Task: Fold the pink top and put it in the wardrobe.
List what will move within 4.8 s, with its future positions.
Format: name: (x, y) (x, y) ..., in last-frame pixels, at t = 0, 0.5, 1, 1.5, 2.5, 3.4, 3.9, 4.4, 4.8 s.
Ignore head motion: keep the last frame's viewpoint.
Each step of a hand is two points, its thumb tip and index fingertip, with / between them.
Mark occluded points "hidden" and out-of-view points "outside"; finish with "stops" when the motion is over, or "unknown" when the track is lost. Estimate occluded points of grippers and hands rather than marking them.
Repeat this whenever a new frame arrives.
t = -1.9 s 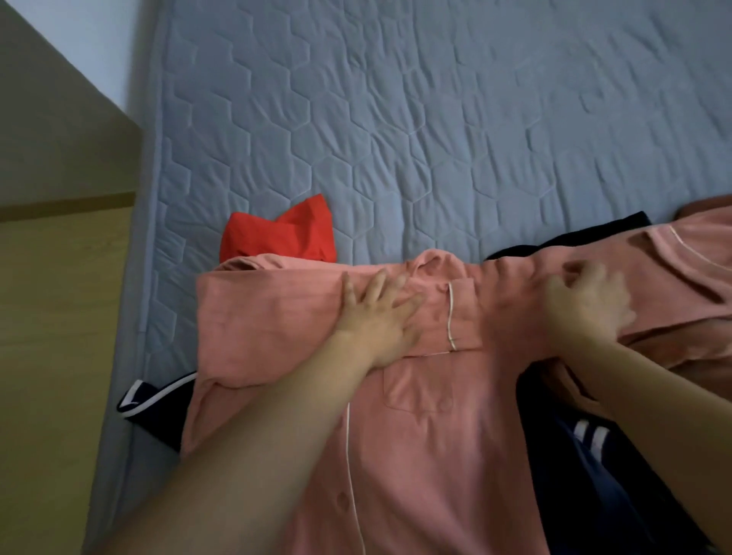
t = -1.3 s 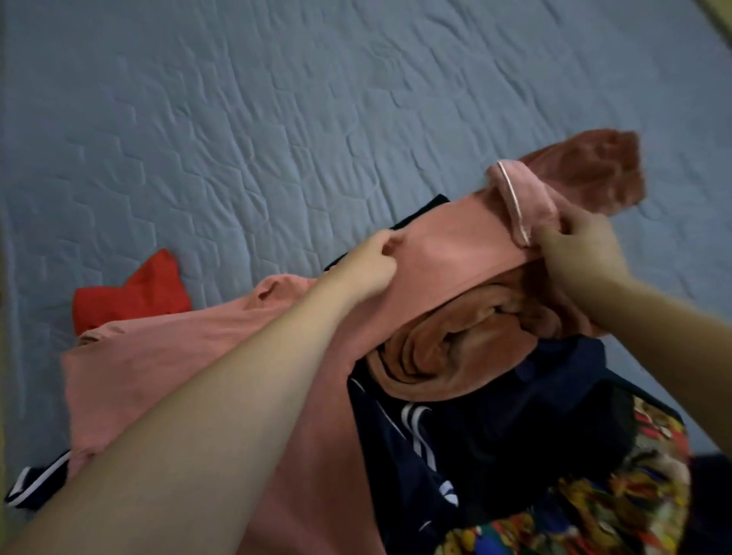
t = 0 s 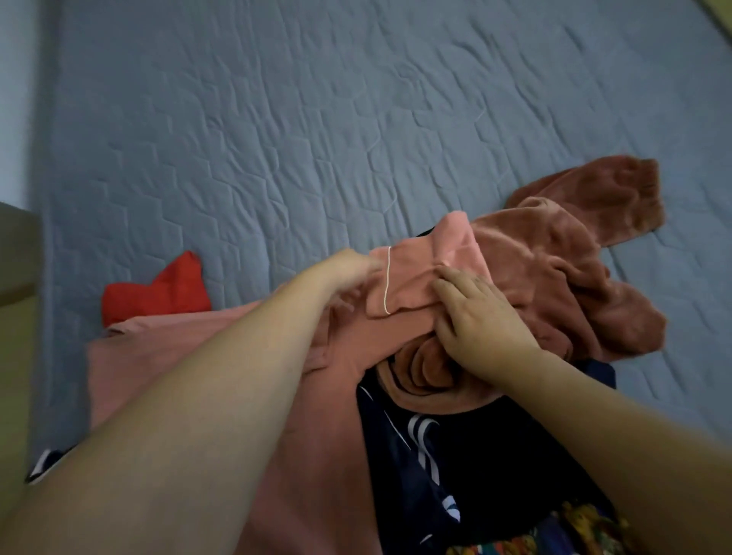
pink button-up top: (303, 429) (303, 432) (232, 439) (238, 435) (234, 415) (239, 420) (228, 428) (186, 525) outside
left hand: (382, 268)/(376, 277) (365, 284)/(367, 283) (113, 360)/(112, 346) (99, 389)/(96, 388) (98, 339)/(103, 343) (138, 349)/(124, 316) (122, 367)/(125, 354) (71, 471)/(71, 451) outside/(140, 519)
right hand: (441, 312)/(432, 283) (429, 302)/(428, 258) (295, 363)/(294, 328) (308, 317)/(351, 313) (312, 285)/(315, 269) (287, 307)/(295, 284) (294, 326)/(294, 310) (272, 401)/(263, 384) (260, 529)/(285, 462)

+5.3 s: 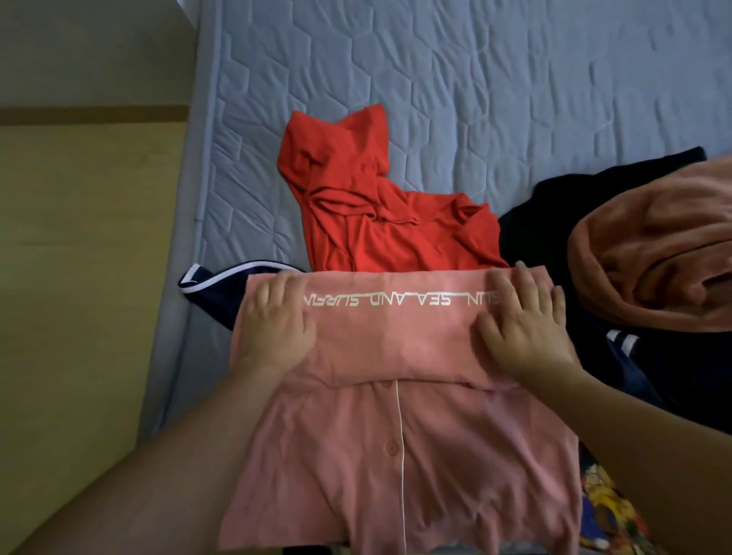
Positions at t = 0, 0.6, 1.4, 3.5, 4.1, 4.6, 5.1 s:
pink button-up top: (398, 395) (372, 303) (370, 296) (215, 364) (225, 346) (228, 300) (247, 279)
left hand: (303, 315)/(302, 284) (250, 212)/(244, 180) (267, 385)/(266, 378) (151, 432)/(164, 452) (123, 433)/(145, 407) (169, 355)/(166, 331) (204, 261)/(208, 270)
right hand: (481, 313)/(495, 270) (444, 202)/(456, 168) (495, 357)/(484, 339) (188, 221)/(200, 173) (283, 494)/(251, 421) (216, 379)/(218, 365) (265, 256)/(264, 262)

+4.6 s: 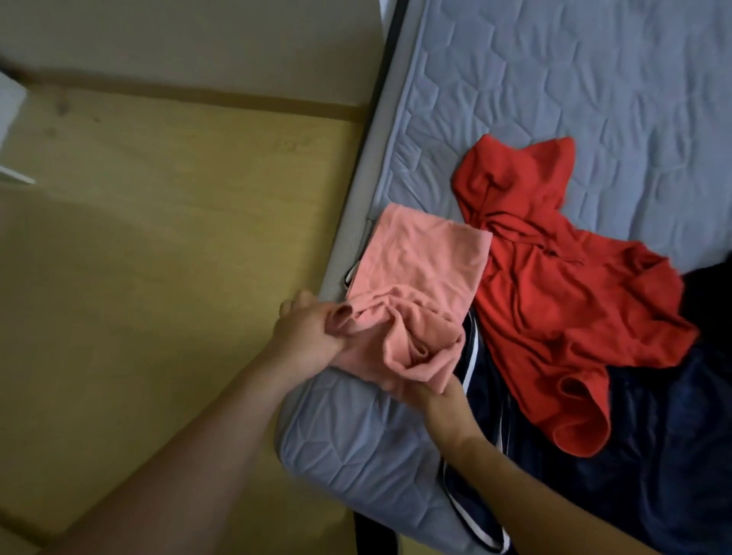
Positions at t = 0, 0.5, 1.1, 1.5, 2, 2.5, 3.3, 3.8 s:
pink button-up top: (412, 303) (425, 287) (419, 281) (417, 287) (414, 289) (279, 171) hidden hidden
left hand: (353, 339)/(349, 317) (403, 265)/(384, 269) (397, 270)/(386, 262) (395, 250)/(358, 261) (381, 250)/(361, 262) (188, 104)/(226, 152) unknown
right hand: (394, 372)/(397, 360) (449, 269)/(437, 273) (485, 236)/(487, 245) (452, 243)/(486, 257) (435, 254)/(454, 274) (284, 72)/(293, 114) unknown

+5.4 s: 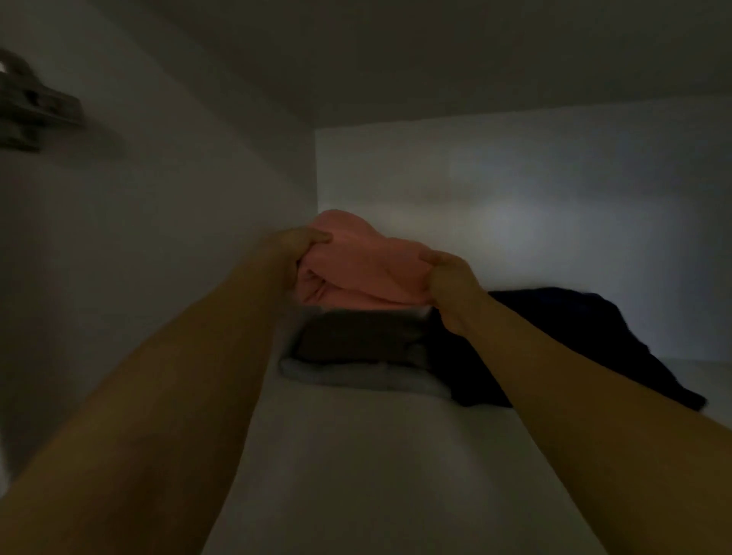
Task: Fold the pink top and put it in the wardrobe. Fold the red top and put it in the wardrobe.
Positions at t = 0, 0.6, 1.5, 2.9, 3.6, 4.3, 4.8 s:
pink button-up top: (364, 269) (388, 318) hidden hidden hidden hidden hidden
left hand: (338, 240)/(329, 249) (371, 294)/(360, 280) unknown
right hand: (428, 278)/(419, 259) (441, 309)/(452, 297) unknown

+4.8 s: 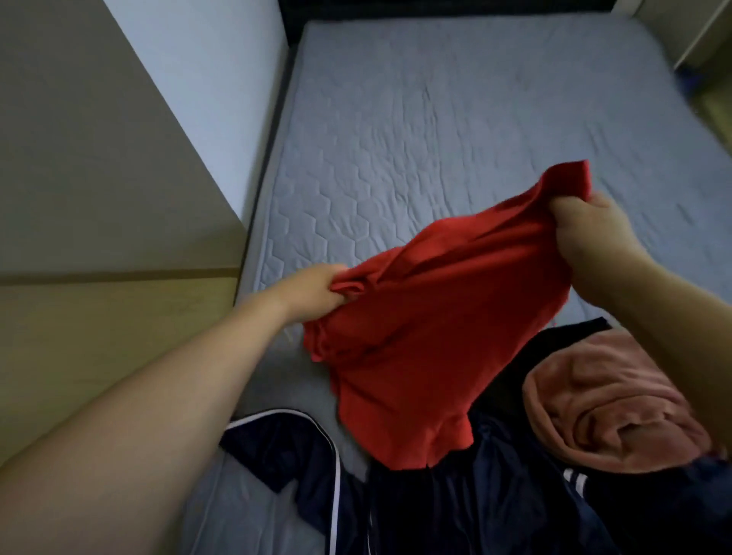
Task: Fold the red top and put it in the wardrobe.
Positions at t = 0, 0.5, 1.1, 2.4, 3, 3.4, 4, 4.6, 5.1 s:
red polo shirt: (435, 320) (365, 183) (398, 508) (401, 443) (395, 442) (383, 437) (395, 455) (397, 440) (404, 446)
left hand: (362, 293)/(359, 293) (255, 201)/(286, 167) (308, 474)/(314, 468) (364, 372)/(360, 344) (328, 357)/(324, 348) (308, 373)/(317, 355) (342, 393)/(336, 391) (300, 358)/(292, 354) (304, 382)/(307, 386)
right hand: (549, 207)/(544, 212) (539, 76)/(520, 81) (446, 452)/(457, 451) (436, 360)/(451, 355) (407, 374)/(421, 382) (373, 344)/(382, 295) (410, 379)/(412, 365) (440, 340)/(441, 321) (459, 373)/(452, 357)

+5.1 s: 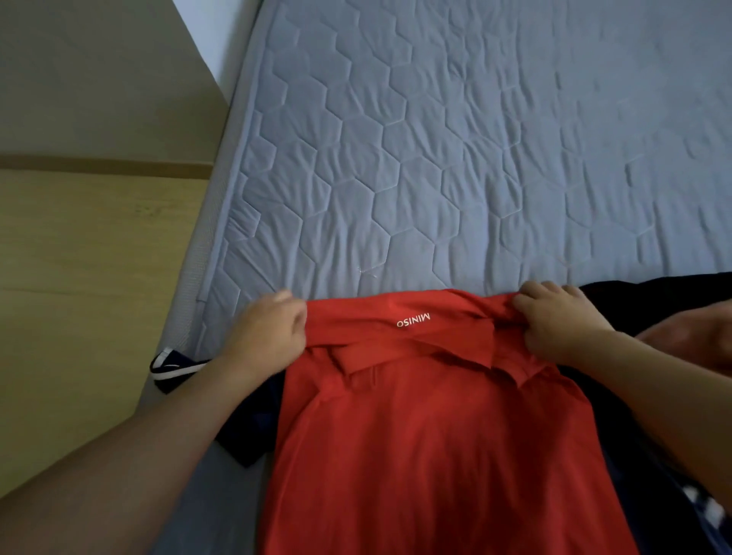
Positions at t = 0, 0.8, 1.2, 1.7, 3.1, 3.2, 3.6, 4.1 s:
red polo shirt: (435, 423) (426, 417) (408, 401) (403, 439) (392, 345) (392, 345) (400, 335) (403, 341)
left hand: (294, 320)/(298, 326) (326, 289)/(309, 285) (382, 306)/(383, 268) (328, 414)/(314, 358) (278, 294)/(258, 306) (266, 288)/(252, 302) (255, 262)/(233, 287) (262, 316)/(258, 325)
right hand: (523, 329)/(511, 305) (475, 280)/(498, 302) (446, 278)/(457, 245) (473, 381)/(522, 340) (485, 298)/(530, 296) (483, 288)/(510, 285) (518, 262)/(548, 291) (502, 305)/(533, 329)

